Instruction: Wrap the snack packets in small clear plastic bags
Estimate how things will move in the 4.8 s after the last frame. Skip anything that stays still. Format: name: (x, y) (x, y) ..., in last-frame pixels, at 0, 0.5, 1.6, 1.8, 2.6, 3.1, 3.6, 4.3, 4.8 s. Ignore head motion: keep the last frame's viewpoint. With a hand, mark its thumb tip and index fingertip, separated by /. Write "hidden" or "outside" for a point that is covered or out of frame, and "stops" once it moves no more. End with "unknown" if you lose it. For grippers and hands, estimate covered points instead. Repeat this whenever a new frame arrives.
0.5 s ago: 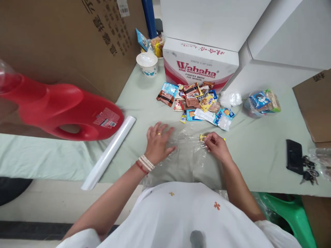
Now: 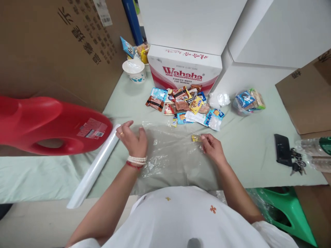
yellow snack stick: (197, 138) (209, 131) (208, 132) (212, 134) (177, 153) stops
dark snack stick with yellow ends: (175, 122) (175, 122) (211, 130) (214, 132) (175, 148) stops
brown snack packet with red edges: hidden hidden hidden hidden (182, 102) (165, 111) stops
left hand: (142, 128)/(140, 125) (168, 154)/(169, 142) (165, 157)/(168, 146) (163, 157)/(166, 145) (158, 156)/(163, 145) (159, 156)/(163, 145) (158, 156)/(163, 146) (158, 156)/(162, 146) (158, 155)/(161, 144)
right hand: (203, 137)/(201, 139) (214, 131)/(212, 130) (214, 136)/(216, 133) (217, 138)/(218, 137) (180, 117)/(176, 109) (187, 115)/(185, 107) (176, 100)/(179, 92) (164, 110)/(166, 98) (176, 111)/(173, 109)

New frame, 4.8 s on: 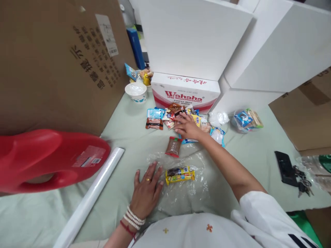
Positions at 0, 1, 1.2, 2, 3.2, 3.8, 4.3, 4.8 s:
clear plastic wrap sheet: (181, 183) (181, 183) (181, 183) (181, 183) (181, 183) (181, 183) (181, 183) (171, 168)
yellow snack stick: (180, 178) (174, 177) (169, 178) (178, 178) (196, 130) (202, 132) stops
dark snack stick with yellow ends: (177, 171) (173, 170) (168, 172) (175, 171) (195, 127) (200, 128) stops
orange-brown snack packet with barcode: (182, 126) (182, 126) (182, 126) (182, 126) (182, 126) (177, 145) (172, 172) (172, 172)
left hand: (159, 180)/(163, 166) (153, 180)/(156, 166) (154, 180)/(156, 166) (153, 180)/(156, 166) (154, 180)/(156, 165) (157, 182)/(156, 165) (139, 203)/(155, 183) (151, 180)/(151, 185)
right hand: (178, 131)/(174, 128) (178, 181)/(172, 171) (174, 180)/(169, 173) (184, 141)/(184, 138) (199, 136)/(196, 127) (182, 148)/(178, 142) (191, 207)/(184, 193) (188, 159)/(183, 160)

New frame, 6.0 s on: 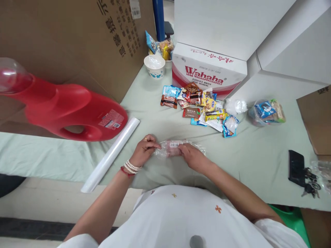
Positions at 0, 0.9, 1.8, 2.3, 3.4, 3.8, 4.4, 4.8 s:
clear plastic wrap sheet: (176, 148) (185, 150) (181, 141) (304, 108) (296, 112) stops
orange-brown snack packet with barcode: (175, 148) (179, 148) (182, 143) (304, 108) (296, 112) stops
clear plastic wrap sheet: (231, 124) (231, 124) (231, 124) (231, 124) (231, 124) (231, 124) (233, 124) (211, 146)
left hand: (156, 146)/(162, 148) (179, 153)/(184, 150) (176, 150)/(171, 144) (167, 153)/(162, 150) outside unknown
right hand: (184, 154)/(175, 149) (199, 148)/(199, 145) (181, 149)/(175, 143) (314, 102)/(302, 101) (271, 126)/(269, 127) (280, 129)/(283, 127) (233, 122)/(234, 120) (214, 145)/(210, 144)

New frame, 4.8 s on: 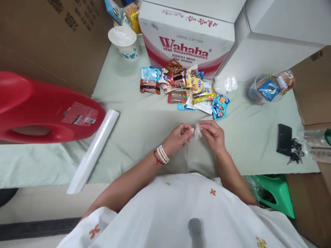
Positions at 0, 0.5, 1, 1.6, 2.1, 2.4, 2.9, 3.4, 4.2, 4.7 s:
clear plastic wrap sheet: (198, 131) (189, 129) (181, 128) (187, 138) (179, 139) (179, 143) (174, 131) (177, 134) (172, 137) (185, 138)
left hand: (194, 131)/(191, 132) (177, 129)/(174, 131) (168, 129)/(164, 133) (139, 117)/(132, 115) (171, 133)/(170, 137) (175, 136)/(174, 139) (158, 132)/(157, 136) (150, 133)/(150, 137) (145, 132)/(150, 130) (165, 123)/(164, 125)
right hand: (202, 129)/(198, 128) (212, 124)/(210, 125) (198, 132)/(193, 132) (204, 140)/(199, 139) (200, 149)/(195, 149) (201, 134)/(197, 132) (192, 128)/(191, 131) (200, 131)/(200, 134) (191, 119)/(193, 123) (204, 122)/(206, 125)

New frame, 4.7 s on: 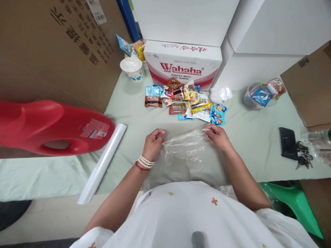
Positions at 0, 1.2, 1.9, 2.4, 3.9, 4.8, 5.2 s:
clear plastic wrap sheet: (186, 145) (186, 143) (193, 140) (194, 142) (186, 151) stops
left hand: (167, 132)/(166, 134) (165, 132)/(163, 127) (171, 124)/(168, 126) (163, 121)/(159, 124) (173, 161)/(174, 146) (173, 160)/(174, 144) (174, 159)/(172, 142)
right hand: (203, 129)/(205, 132) (210, 125)/(208, 127) (214, 121)/(211, 123) (215, 118)/(214, 123) (188, 112)/(184, 104) (191, 124)/(190, 126) (192, 89)/(193, 88)

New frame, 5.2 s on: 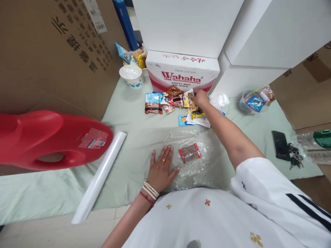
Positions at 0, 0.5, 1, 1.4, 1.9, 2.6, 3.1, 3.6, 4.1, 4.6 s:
clear plastic wrap sheet: (192, 158) (192, 158) (192, 158) (192, 158) (192, 158) (192, 158) (189, 153) (185, 147) (189, 149) (185, 149)
white and black snack packet: (190, 96) (191, 143) (188, 158) (192, 154) (196, 155) (197, 154) (187, 155) (187, 152) stops
left hand: (176, 167)/(174, 149) (174, 165)/(172, 147) (174, 166)/(171, 148) (174, 166)/(171, 147) (171, 186)/(175, 171) (160, 177)/(171, 172) (164, 166)/(169, 163) (152, 148)/(148, 145) (185, 154)/(190, 150) (184, 157)/(190, 151)
right hand: (191, 97)/(192, 96) (196, 149)/(193, 147) (192, 161)/(182, 149) (192, 160)/(186, 145) (209, 179)/(203, 171) (196, 163)/(192, 146) (197, 183)/(193, 158) (195, 144)/(195, 147) (197, 140)/(197, 140) (189, 147)/(187, 149)

